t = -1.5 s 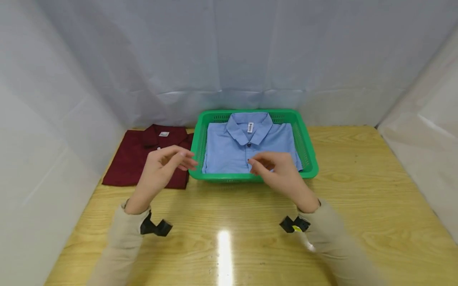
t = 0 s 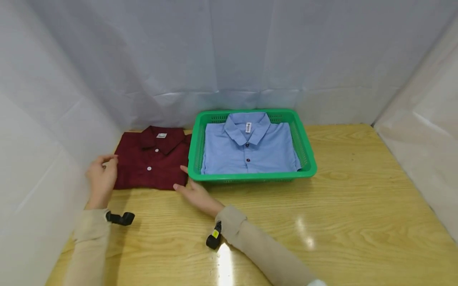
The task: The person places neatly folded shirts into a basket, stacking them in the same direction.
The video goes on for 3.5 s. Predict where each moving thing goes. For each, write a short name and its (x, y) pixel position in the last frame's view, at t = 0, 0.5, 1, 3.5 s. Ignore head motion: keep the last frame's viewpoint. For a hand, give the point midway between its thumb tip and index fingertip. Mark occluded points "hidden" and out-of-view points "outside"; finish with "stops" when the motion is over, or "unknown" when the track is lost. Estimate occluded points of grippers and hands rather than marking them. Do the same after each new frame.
folded maroon shirt: (150, 160) (150, 160) (150, 161) (143, 213)
left hand: (114, 156) (114, 161) (111, 172) (99, 206)
right hand: (174, 173) (179, 169) (177, 176) (188, 207)

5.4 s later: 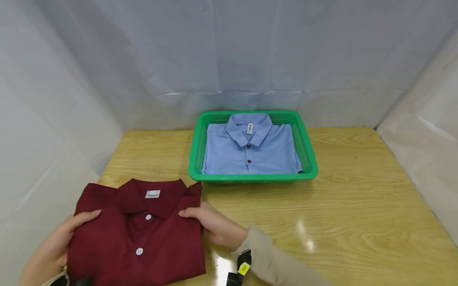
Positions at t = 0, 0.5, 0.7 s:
right hand: (172, 211) (187, 201) unknown

